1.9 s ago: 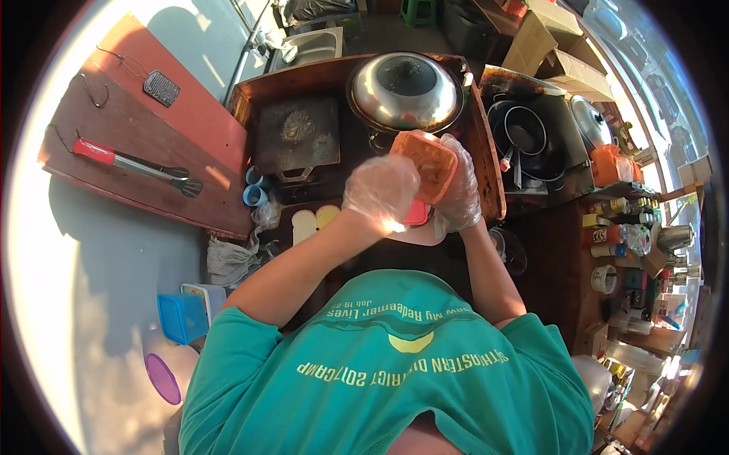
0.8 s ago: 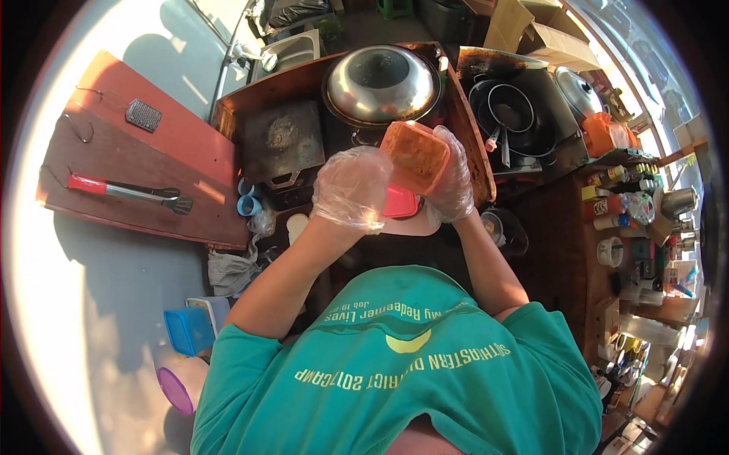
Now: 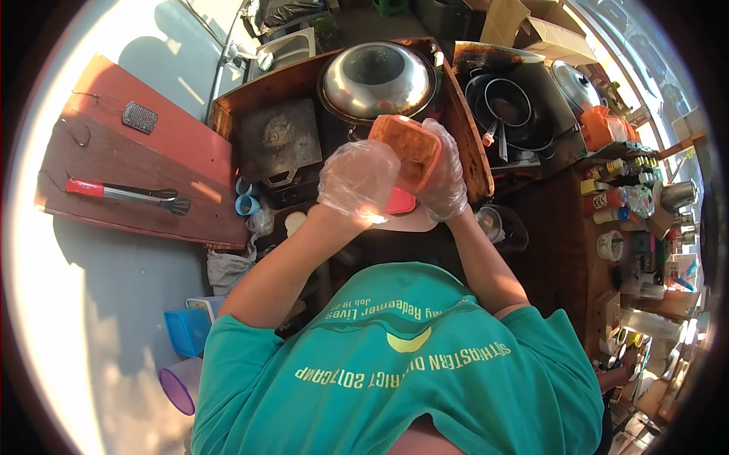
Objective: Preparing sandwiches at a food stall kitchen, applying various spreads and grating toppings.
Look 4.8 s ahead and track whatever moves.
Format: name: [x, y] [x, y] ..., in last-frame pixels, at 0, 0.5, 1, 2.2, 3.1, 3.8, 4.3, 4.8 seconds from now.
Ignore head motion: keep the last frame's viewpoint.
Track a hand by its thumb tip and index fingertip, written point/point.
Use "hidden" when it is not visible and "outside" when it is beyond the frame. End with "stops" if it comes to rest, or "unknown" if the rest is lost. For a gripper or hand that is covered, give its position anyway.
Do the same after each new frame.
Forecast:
orange plastic tub of peanut spread: [407, 152] [411, 157] [413, 160] [410, 164] [407, 170] [401, 187] [400, 182] [410, 185]
metal spoon: hidden hidden hidden [406, 171] [414, 190] [302, 232] [301, 226] [318, 235]
left hand: [395, 177]/[385, 169] [375, 179]/[375, 171] [381, 189]/[382, 177] [382, 198]/[380, 191] [402, 199]/[403, 200] [303, 245]/[305, 250] [299, 240]/[298, 234] [311, 251]/[311, 249]
right hand: [391, 168]/[422, 128] [388, 179]/[416, 130] [394, 180]/[425, 133] [399, 178]/[418, 140] [403, 189]/[424, 146] [389, 207]/[402, 174] [393, 212]/[409, 168] [413, 250]/[418, 245]

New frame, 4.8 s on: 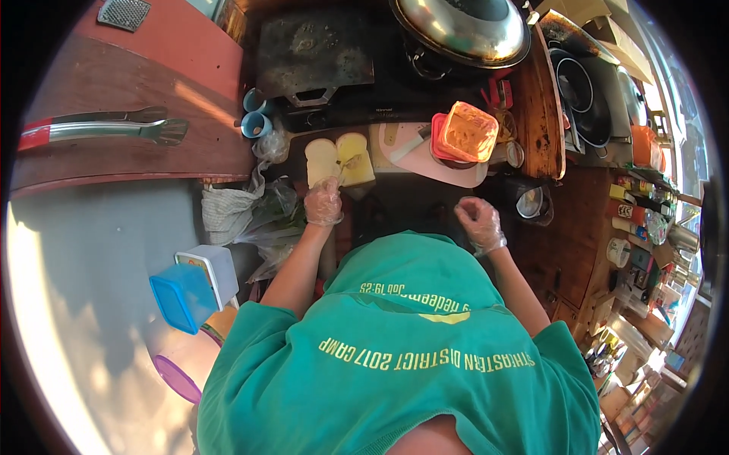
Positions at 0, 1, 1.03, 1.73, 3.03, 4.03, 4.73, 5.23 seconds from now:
metal spoon: [345, 168] [337, 163] [339, 162] [339, 149] [330, 174] [332, 163] [340, 157] [329, 147]
left hand: [333, 187]/[335, 185] [322, 174]/[323, 174] [325, 173]/[325, 173] [321, 152]/[319, 153] [317, 181]/[315, 182] [324, 169]/[322, 171] [328, 156]/[325, 161] [322, 143]/[322, 145]
right hand: [460, 208]/[465, 203] [370, 175]/[376, 181] stops

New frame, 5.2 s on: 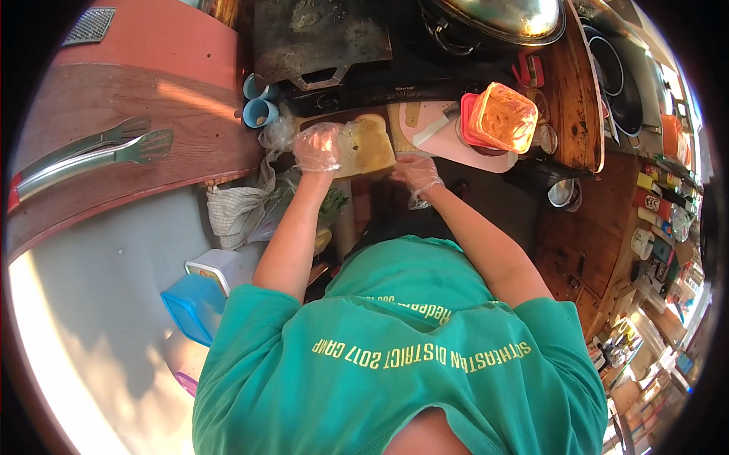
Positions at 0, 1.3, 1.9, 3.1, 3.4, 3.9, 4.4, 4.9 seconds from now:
metal spoon: [345, 132] [364, 147] [368, 156] [368, 160] [356, 158] [349, 142] [352, 119] [347, 136]
left hand: [337, 128]/[337, 130] [349, 154]/[348, 155] [363, 168]/[362, 165] [361, 175]/[360, 171] [350, 170]/[348, 170] [340, 144]/[337, 145] [345, 121]/[344, 121] [333, 142]/[330, 146]

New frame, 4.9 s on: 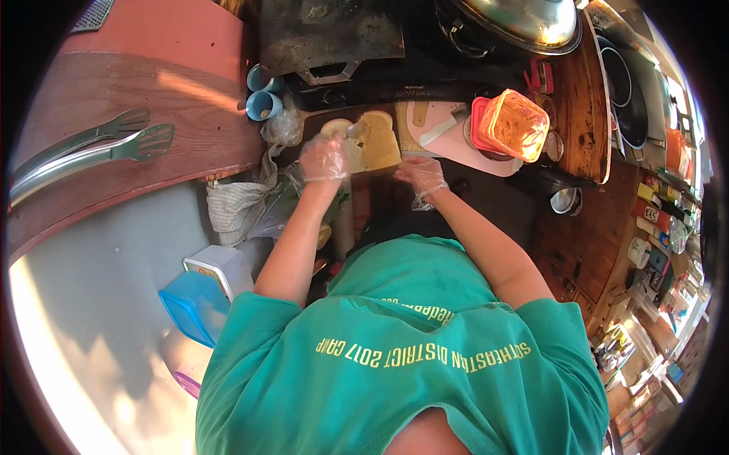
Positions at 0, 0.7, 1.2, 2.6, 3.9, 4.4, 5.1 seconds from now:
metal spoon: [351, 133] [370, 163] [375, 168] [334, 162] [335, 172] [383, 145] hidden
left hand: [336, 138]/[333, 142] [364, 173]/[362, 171] [367, 175]/[366, 175] [327, 180]/[325, 174] [330, 193]/[334, 197] [368, 165]/[370, 151] [568, 102]/[570, 93]
right hand: [401, 164]/[399, 160] [399, 165]/[400, 161] [400, 165]/[399, 159] [397, 174]/[394, 169] [347, 189]/[341, 175] [393, 195]/[383, 185] [524, 213]/[518, 201]

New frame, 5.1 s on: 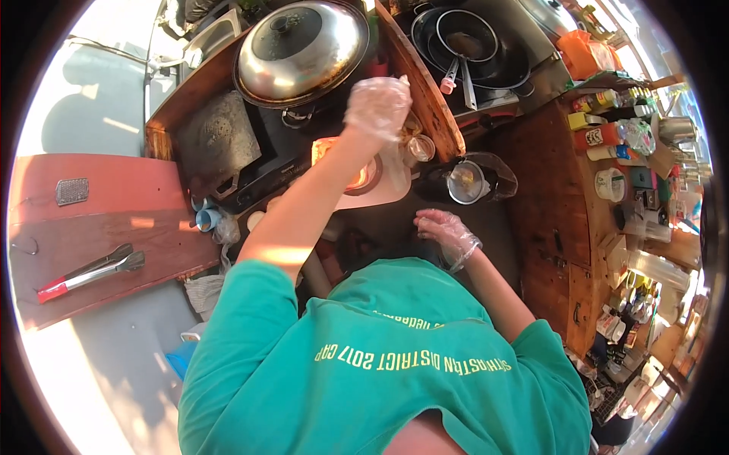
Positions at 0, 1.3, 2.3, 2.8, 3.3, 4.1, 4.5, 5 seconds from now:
orange plastic tub of peanut spread: [331, 158] [357, 168] [360, 170] [332, 186] stops
blue plastic container: [182, 359] [182, 359] [182, 359] [193, 360] [186, 364] [210, 305] [200, 290] [182, 353]
blue square lid: [185, 371] [185, 371] [185, 371] [182, 371] [179, 374] [160, 358] [193, 360] hidden
left hand: [391, 106]/[391, 95] [366, 187]/[361, 176] [318, 176]/[277, 157] [185, 347]/[178, 358] [186, 353]/[185, 359] [180, 359]/[180, 367] [203, 342]/[200, 349] [192, 374]/[178, 378]
right hand: [420, 224]/[417, 215] [355, 186]/[356, 137] [365, 177]/[359, 140] [383, 235]/[379, 221] [219, 325]/[220, 314] [197, 273]/[193, 295] [190, 270]/[184, 288] [171, 320]/[175, 325]

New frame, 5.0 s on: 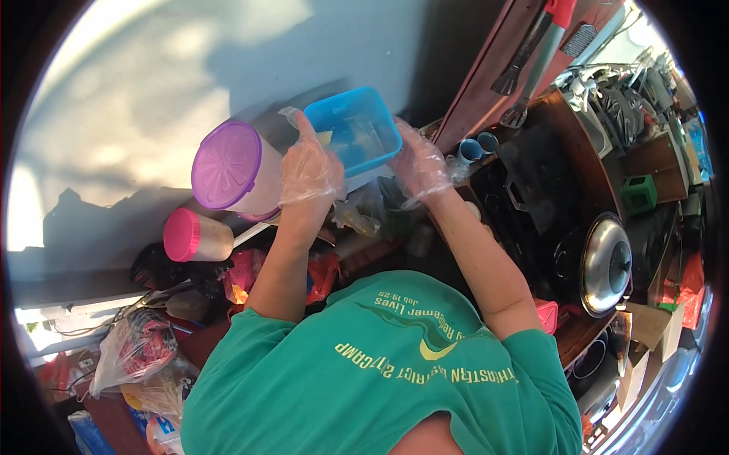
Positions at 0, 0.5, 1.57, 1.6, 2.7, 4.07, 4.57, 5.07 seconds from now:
orange plastic tub of peanut spread: [541, 317] [541, 317] [532, 323] [533, 324] outside hidden hidden hidden
red square lid: [548, 317] [548, 317] [537, 327] [537, 327] outside hidden hidden hidden
blue plastic container: [351, 133] [335, 139] stops
small metal grater: [579, 40] [579, 40] [579, 40] [579, 40] [579, 40] [579, 40] [583, 36] [601, 52]
left hand: [324, 153]/[302, 117] [317, 151]/[301, 152] [518, 330]/[554, 334] [518, 330]/[555, 334] outside unknown
right hand: [404, 126]/[385, 122] [366, 143]/[364, 130] [505, 352]/[502, 346] [507, 350]/[505, 344] [386, 445]/[348, 423] [495, 368]/[476, 356] [532, 398]/[527, 375] [540, 378]/[533, 359]

